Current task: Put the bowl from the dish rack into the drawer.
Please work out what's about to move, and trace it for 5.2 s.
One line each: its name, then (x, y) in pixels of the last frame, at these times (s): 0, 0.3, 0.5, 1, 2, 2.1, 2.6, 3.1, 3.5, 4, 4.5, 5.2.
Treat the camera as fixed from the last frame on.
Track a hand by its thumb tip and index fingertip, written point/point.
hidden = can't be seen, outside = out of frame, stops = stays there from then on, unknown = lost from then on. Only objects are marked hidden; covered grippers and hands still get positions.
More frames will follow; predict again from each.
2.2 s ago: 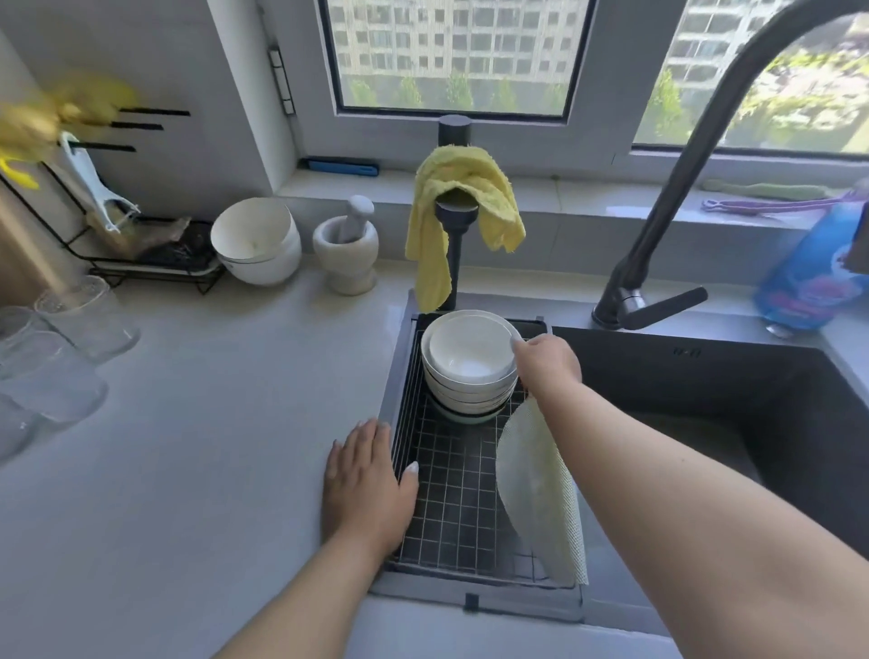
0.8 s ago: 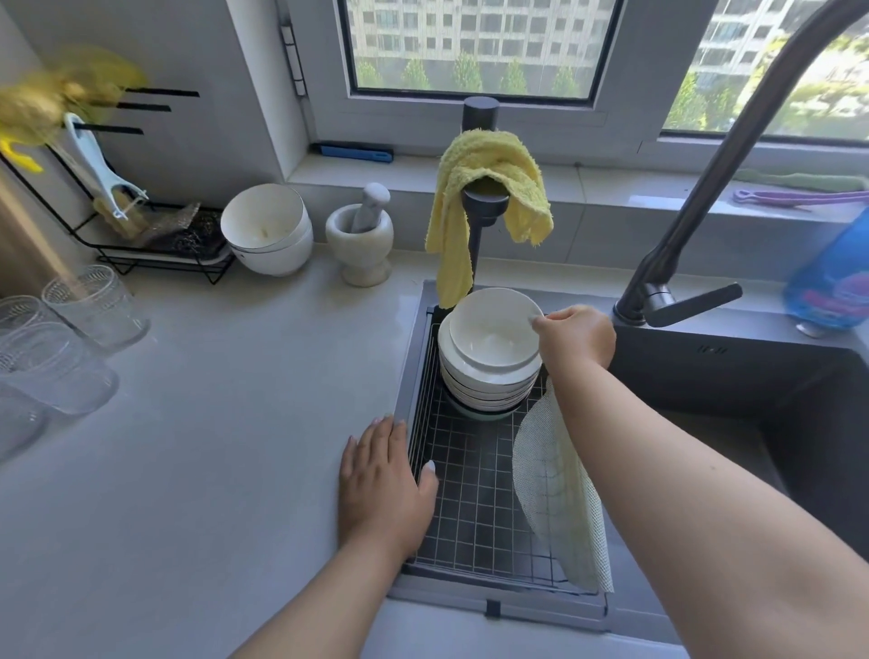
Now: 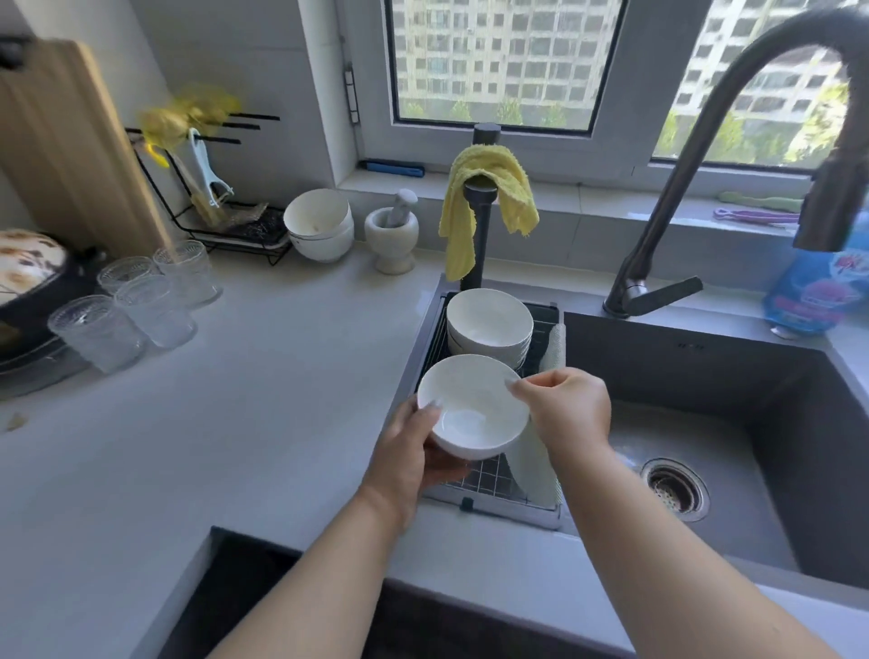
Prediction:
small white bowl with cartoon print: (471, 405) (435, 482) (418, 581) outside hidden hidden hidden hidden hidden hidden hidden hidden
left hand: (446, 398)/(450, 399) (390, 478)/(404, 472) (358, 584)/(382, 560) outside unknown
right hand: (508, 377)/(518, 393) (480, 442)/(472, 472) (464, 533)/(447, 533) outside unknown

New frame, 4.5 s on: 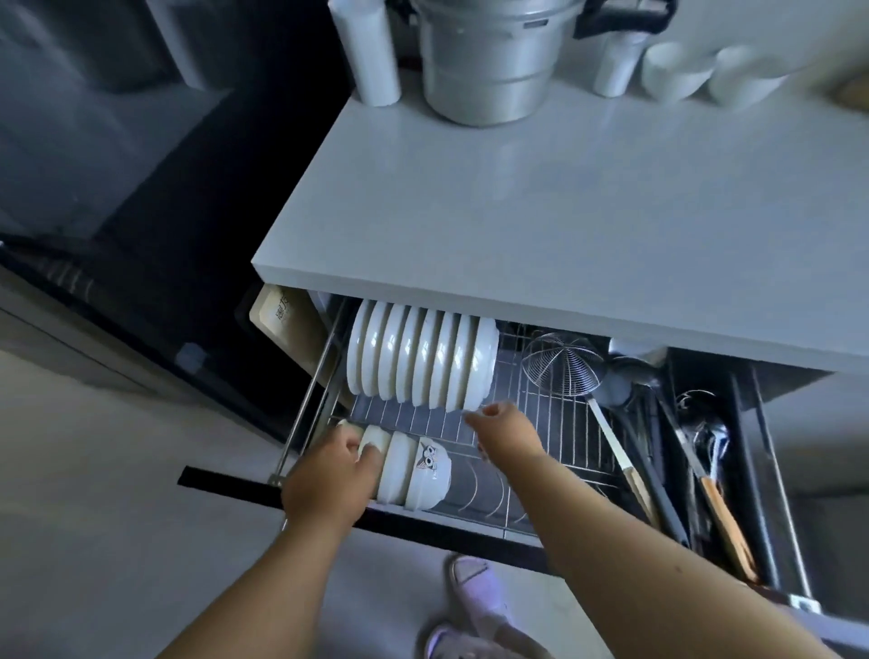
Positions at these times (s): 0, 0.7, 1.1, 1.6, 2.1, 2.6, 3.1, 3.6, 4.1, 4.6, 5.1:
left hand: (364, 442)/(362, 443) (625, 499)/(630, 500) outside outside outside outside outside outside outside outside outside
right hand: (461, 412)/(476, 417) (798, 499)/(797, 527) outside outside outside outside outside outside outside unknown

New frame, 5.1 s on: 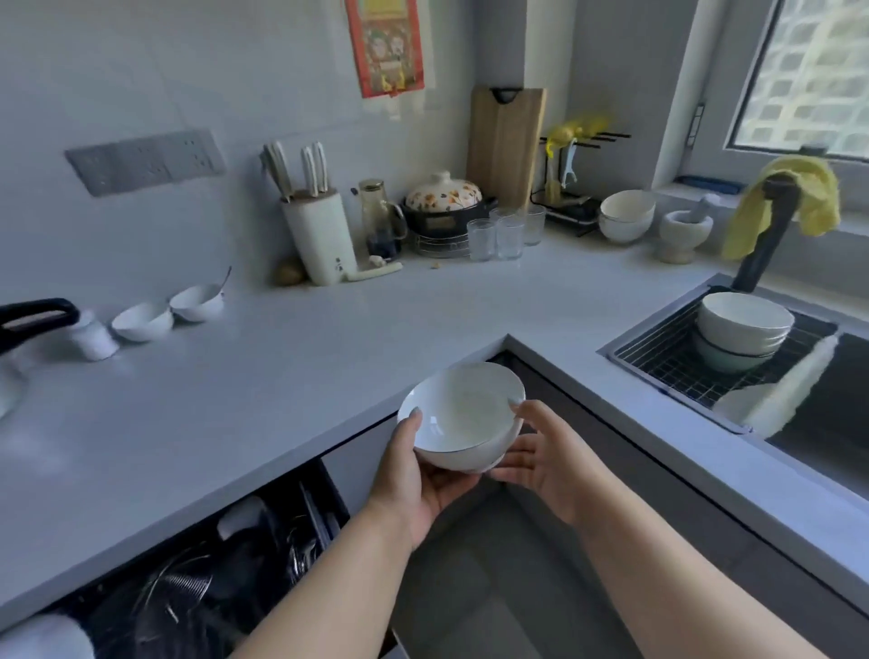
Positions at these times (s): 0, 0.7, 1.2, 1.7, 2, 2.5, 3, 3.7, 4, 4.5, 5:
white ceramic bowl: (462, 414) outside outside outside outside outside outside outside outside hidden hidden
left hand: (423, 410)/(446, 421) outside outside outside outside outside outside outside outside (355, 558)/(358, 558) (584, 467)/(579, 464)
right hand: (507, 409)/(496, 418) (112, 641)/(129, 647) outside outside outside outside outside outside outside (406, 507)/(408, 525) (654, 449)/(654, 461)

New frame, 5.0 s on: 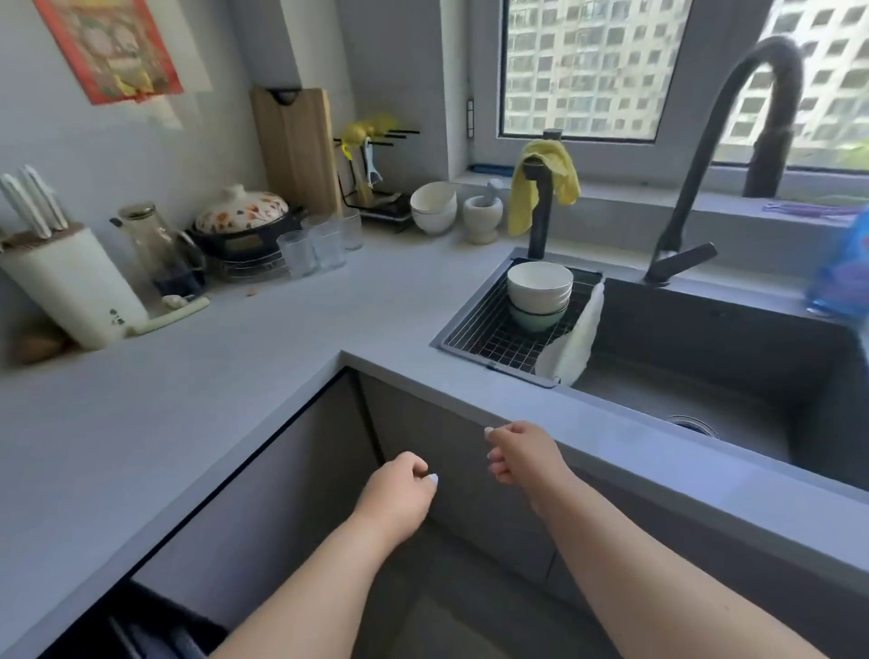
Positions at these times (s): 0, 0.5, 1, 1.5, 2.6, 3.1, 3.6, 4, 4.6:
white ceramic bowl: (539, 281) (539, 281) (539, 281) (539, 278) (524, 261) (502, 314) (487, 371) (408, 444) outside
left hand: (433, 471)/(429, 469) (466, 386)/(454, 374) (481, 340)/(459, 322) (482, 336)/(464, 320) (482, 338)/(462, 315) (467, 308)/(486, 320) (460, 371)/(482, 373) (360, 439)/(402, 452) outside
right hand: (488, 430)/(491, 442) (550, 386)/(548, 393) (539, 313)/(557, 314) (533, 293)/(546, 290) (520, 284)/(533, 286) (507, 355)/(526, 350) (523, 365)/(519, 374) (452, 432)/(437, 437) (157, 630)/(157, 655)

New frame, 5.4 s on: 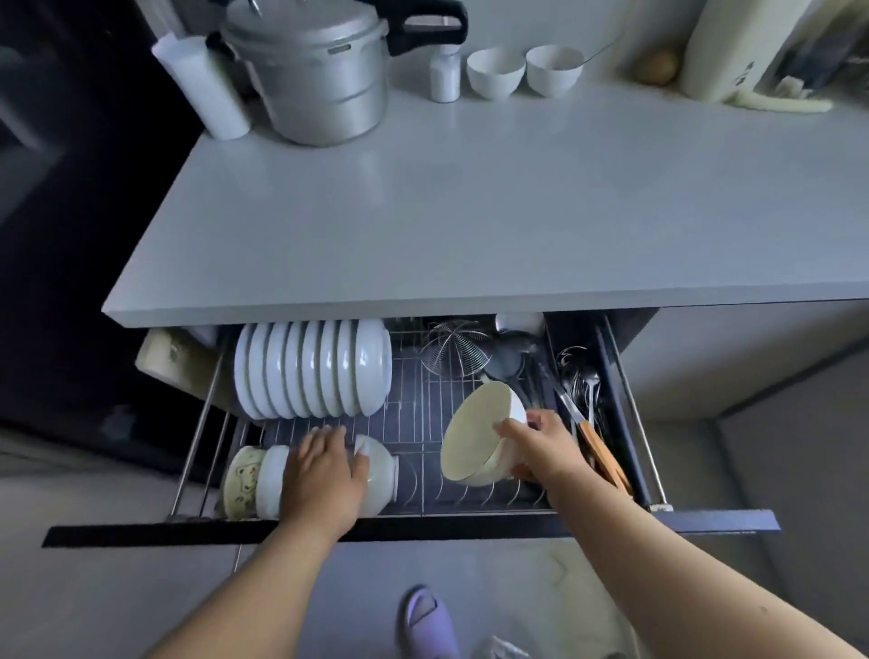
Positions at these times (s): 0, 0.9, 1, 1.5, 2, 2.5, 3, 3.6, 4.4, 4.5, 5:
white ceramic bowl: (483, 433) (398, 471) (396, 471) (396, 473) (400, 467) (405, 460) stops
left hand: (356, 443)/(336, 418) (351, 453)/(341, 455) (351, 454)/(341, 456) (350, 449)/(340, 455) (449, 421)/(445, 416) (742, 413)/(735, 397) outside outside outside outside outside
right hand: (491, 425)/(514, 418) (379, 471)/(421, 446) (376, 472)/(421, 443) (393, 449)/(427, 433) (528, 429)/(544, 424) (817, 427)/(820, 428) outside outside outside outside outside

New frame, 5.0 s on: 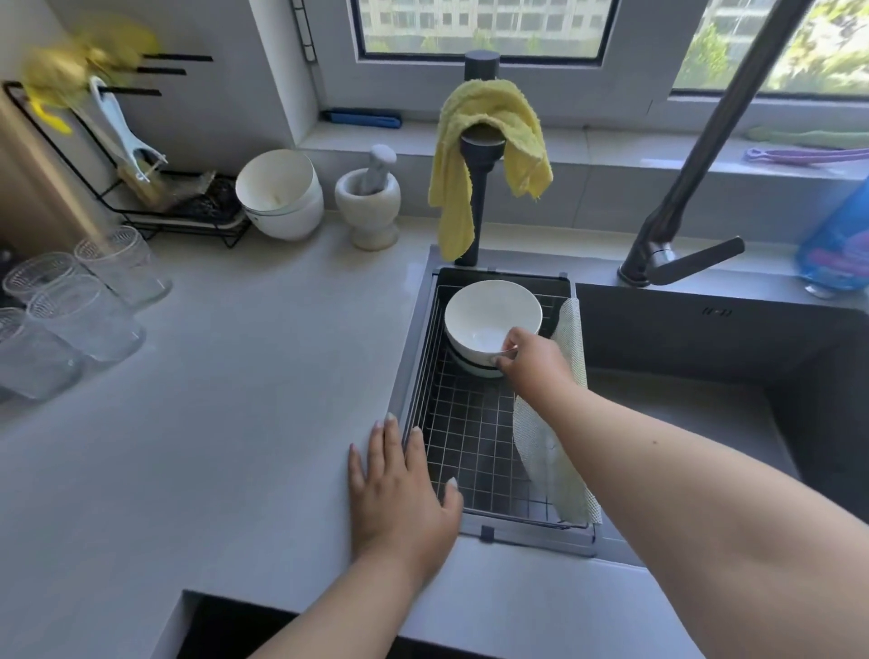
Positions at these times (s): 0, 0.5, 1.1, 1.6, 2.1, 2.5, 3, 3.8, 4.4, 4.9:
white ceramic bowl: (492, 321) (497, 310) (501, 406) (500, 522) outside outside hidden hidden hidden hidden
left hand: (448, 467)/(411, 414) (447, 468)/(407, 416) (393, 419)/(403, 432) (463, 555)/(481, 519) outside unknown
right hand: (497, 357)/(507, 354) (499, 336)/(510, 341) (522, 464)/(541, 471) outside/(600, 616) outside outside unknown

